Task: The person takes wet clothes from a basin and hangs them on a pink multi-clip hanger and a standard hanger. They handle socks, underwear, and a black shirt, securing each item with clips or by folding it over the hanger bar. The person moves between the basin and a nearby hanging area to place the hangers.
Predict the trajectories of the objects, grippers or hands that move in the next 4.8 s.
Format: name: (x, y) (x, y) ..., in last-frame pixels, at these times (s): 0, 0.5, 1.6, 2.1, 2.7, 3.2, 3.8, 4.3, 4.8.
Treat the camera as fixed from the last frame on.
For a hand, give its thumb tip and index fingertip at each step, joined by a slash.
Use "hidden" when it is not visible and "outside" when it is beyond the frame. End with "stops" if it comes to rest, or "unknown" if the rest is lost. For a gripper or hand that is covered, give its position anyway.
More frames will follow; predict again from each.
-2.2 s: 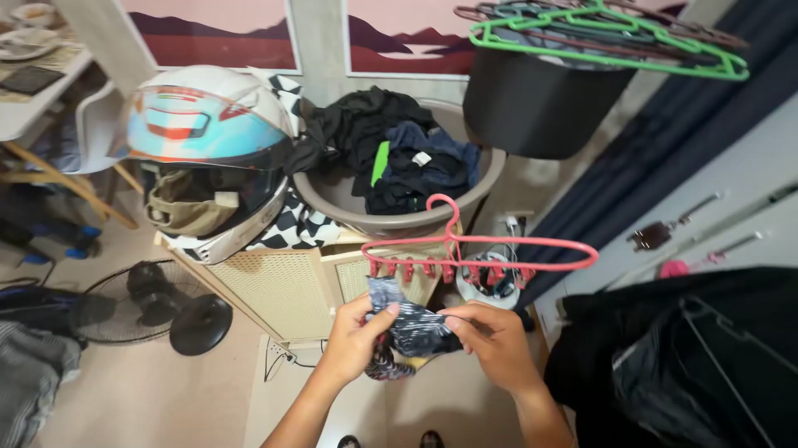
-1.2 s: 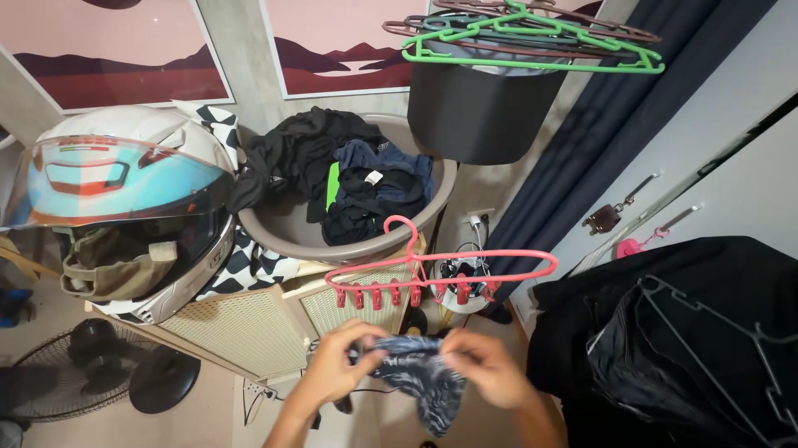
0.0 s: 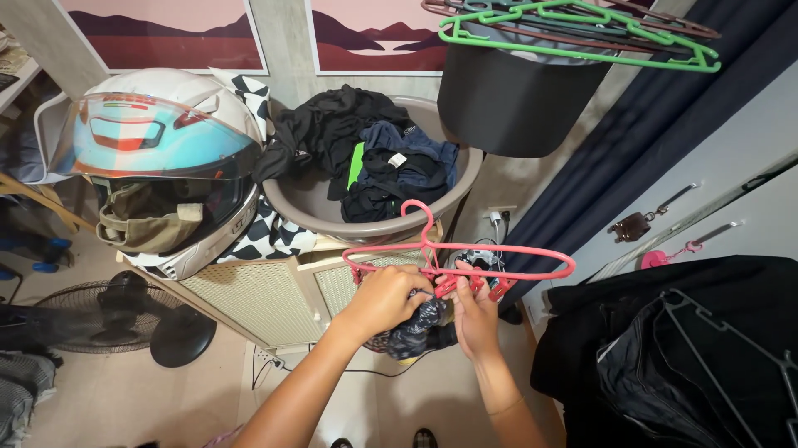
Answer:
gray-blue patterned underwear: (421, 329) (400, 343) (431, 305) stops
multicolor patterned underwear: (380, 345) (364, 356) (410, 377) (393, 353) (403, 357) (384, 360) (389, 335) (382, 338) (395, 331)
left hand: (426, 297)/(430, 297) (426, 293)/(427, 294) (403, 352)/(408, 330) (386, 352)/(405, 330) (387, 333)/(378, 343) (411, 328)/(411, 331) (405, 307)/(403, 304) (395, 299)/(392, 301) (396, 287)/(396, 290)
right hand: (457, 279)/(454, 262) (457, 281)/(463, 265) (413, 352)/(411, 339) (404, 356)/(398, 338) (425, 333)/(422, 314) (425, 281)/(423, 272) (418, 277)/(416, 274) (428, 278)/(420, 281) (421, 279)/(417, 283)

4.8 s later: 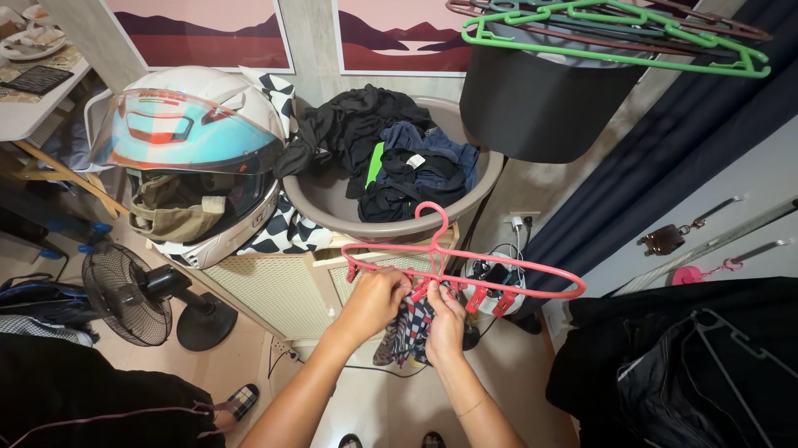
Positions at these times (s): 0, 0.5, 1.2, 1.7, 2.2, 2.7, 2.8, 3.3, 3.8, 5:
multicolor patterned underwear: (405, 333) (420, 324) (405, 304) stops
black underwear with white tag: (407, 185) (407, 185) (399, 200) (414, 56) (450, 92) (458, 130) (457, 141) (465, 108) (474, 122) (507, 161)
black underwear: hidden hidden hidden (393, 108) (393, 108) (393, 108) (393, 108) (393, 108) (396, 112) (265, 233)
dark gray garment: (332, 128) (332, 128) (332, 128) (332, 128) (320, 115) (343, 139) (337, 125) (322, 131) (333, 178) (333, 178)
left hand: (405, 291)/(405, 293) (427, 298)/(425, 292) (352, 195)/(357, 202) (371, 179)/(352, 173) (364, 141)/(373, 129) (363, 108)/(361, 108) (352, 60)/(346, 54) (354, 75)/(355, 64) (382, 127)/(376, 123) outside/(281, 79)
right hand: (433, 283)/(428, 287) (429, 340)/(433, 330) (398, 210)/(383, 175) outside outside (505, 41)/(486, 21) (494, 66)/(475, 50) outside (509, 35)/(501, 17) (588, 1)/outside

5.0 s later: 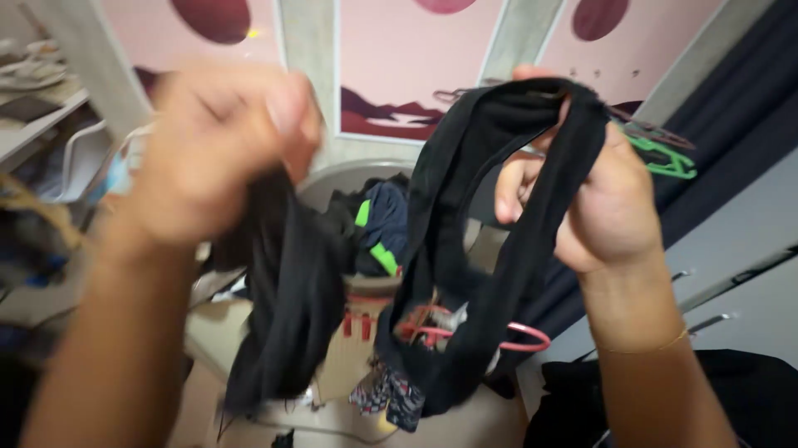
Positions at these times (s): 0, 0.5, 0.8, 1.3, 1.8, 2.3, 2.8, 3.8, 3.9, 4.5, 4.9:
pink multi-clip hanger: (468, 335) (468, 335) (468, 335) (468, 335) (468, 335) (468, 335) (413, 323) (413, 324) (413, 323) (417, 318) (417, 318)
black underwear with white tag: (486, 236) (394, 377) (390, 371) (422, 419) (420, 440) (420, 412) (418, 413) (428, 396) (428, 397) (424, 359) (424, 359)
black underwear: (284, 299) outside outside (337, 432) (351, 436) (367, 440) (371, 419) (384, 405) (387, 408) (372, 409) (334, 423)
left hand: (300, 106)/(303, 162) (437, 447)/(394, 441) (421, 418)/(375, 422) (382, 416)/(363, 404) (387, 402)/(399, 395) (422, 434)/(407, 415) (437, 407)/(429, 393) (422, 355)/(422, 354) (423, 353)/(421, 358) (383, 398)/(387, 389) (383, 382)/(391, 378)
right hand: (550, 125)/(519, 75) (380, 335)/(352, 328) (404, 351)/(384, 336) (479, 427)/(481, 417) (426, 411)/(431, 411) (437, 421)/(424, 416) (447, 359)/(466, 328) (442, 349)/(450, 355) (438, 349)/(445, 351) (382, 404)/(389, 396) (371, 387)/(358, 383)

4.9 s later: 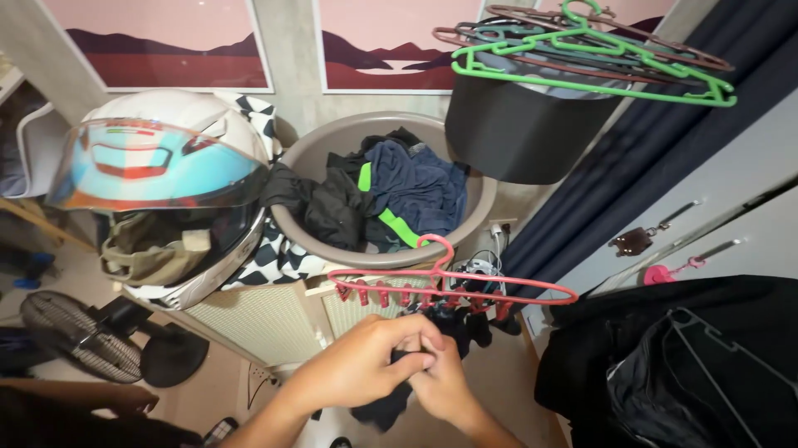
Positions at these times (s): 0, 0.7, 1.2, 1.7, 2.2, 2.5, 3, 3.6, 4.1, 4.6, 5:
black underwear: (384, 403) (372, 343) (384, 365) (412, 374) (416, 373) (369, 392) (384, 346) (378, 350) (406, 340) (387, 326) (387, 326)
navy boxers with green waistband: (413, 189) (413, 189) (413, 189) (413, 189) (413, 189) (413, 189) (413, 189) (413, 189) (413, 189) (418, 188) (404, 157)
left hand: (430, 359)/(438, 354) (251, 350)/(263, 337) (264, 373)/(280, 369) (361, 394)/(342, 394) (402, 380)/(393, 381) (394, 362)/(380, 365) (372, 314)/(383, 314) (373, 317)/(376, 319) (393, 312)/(395, 306) (392, 238)/(410, 217) (393, 135)/(405, 139)
right hand: (409, 357)/(395, 356) (468, 350)/(473, 324) (498, 332)/(475, 312) (446, 358)/(441, 310) (438, 381)/(422, 357) (406, 316)/(418, 300) (410, 300)/(403, 286) (408, 298)/(400, 293) (403, 315)/(410, 303) (412, 297)/(398, 295) (411, 166)/(426, 143)

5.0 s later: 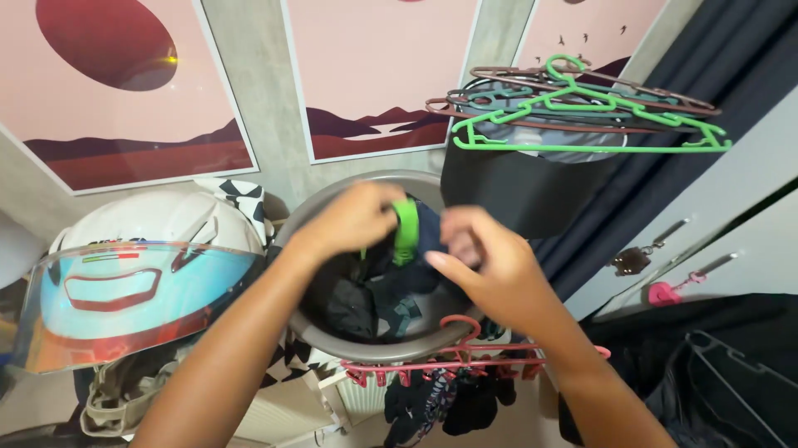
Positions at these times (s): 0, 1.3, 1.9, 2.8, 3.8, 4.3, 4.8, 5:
navy boxers with green waistband: (409, 234) (534, 343) (489, 430) outside outside (496, 442) (504, 437) (467, 406)
left hand: (396, 215)/(408, 216) (415, 317)/(426, 290) (461, 373)/(493, 391) outside (507, 395)/(503, 396) (511, 397)/(517, 384) (504, 393)/(510, 385) (523, 400)/(523, 406)
right hand: (430, 260)/(440, 232) outside outside (524, 390)/(540, 353) (535, 370)/(520, 370) (542, 366)/(528, 373) (539, 369)/(522, 360) (532, 377)/(520, 371)

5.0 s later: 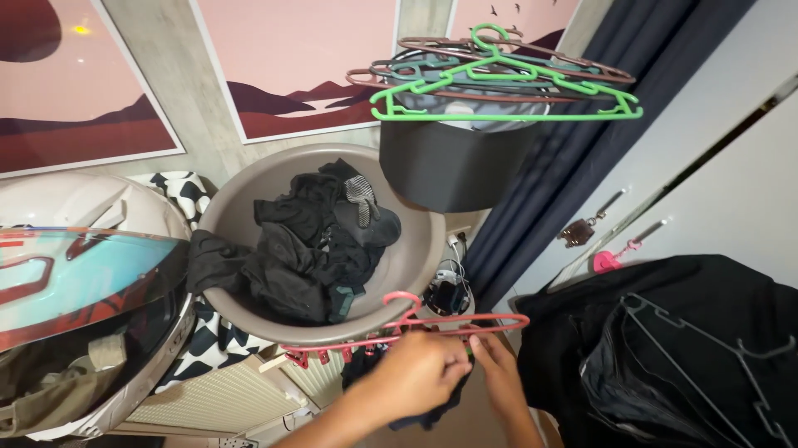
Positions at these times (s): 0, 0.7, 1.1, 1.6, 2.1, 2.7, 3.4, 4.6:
pink multi-clip hanger: (405, 332) (403, 324) (402, 328) (386, 325) (386, 325) (386, 325) (386, 325) (405, 329)
black underwear: (299, 207) (329, 215) (288, 201) (270, 176) (322, 193) (298, 221) (291, 436) (323, 413)
left hand: (451, 357)/(452, 363) (317, 189)/(319, 190) (247, 135)/(244, 150) (269, 150)/(253, 79) (251, 161)/(278, 142) (202, 202)/(197, 205) outside (321, 391)/(312, 400)
right hand: (473, 339)/(464, 335) (456, 328)/(456, 316) (453, 341)/(466, 332) (351, 322)/(365, 284) (360, 221)/(353, 200) (344, 120)/(357, 141) (311, 395)/(312, 388) (341, 356)/(344, 342)

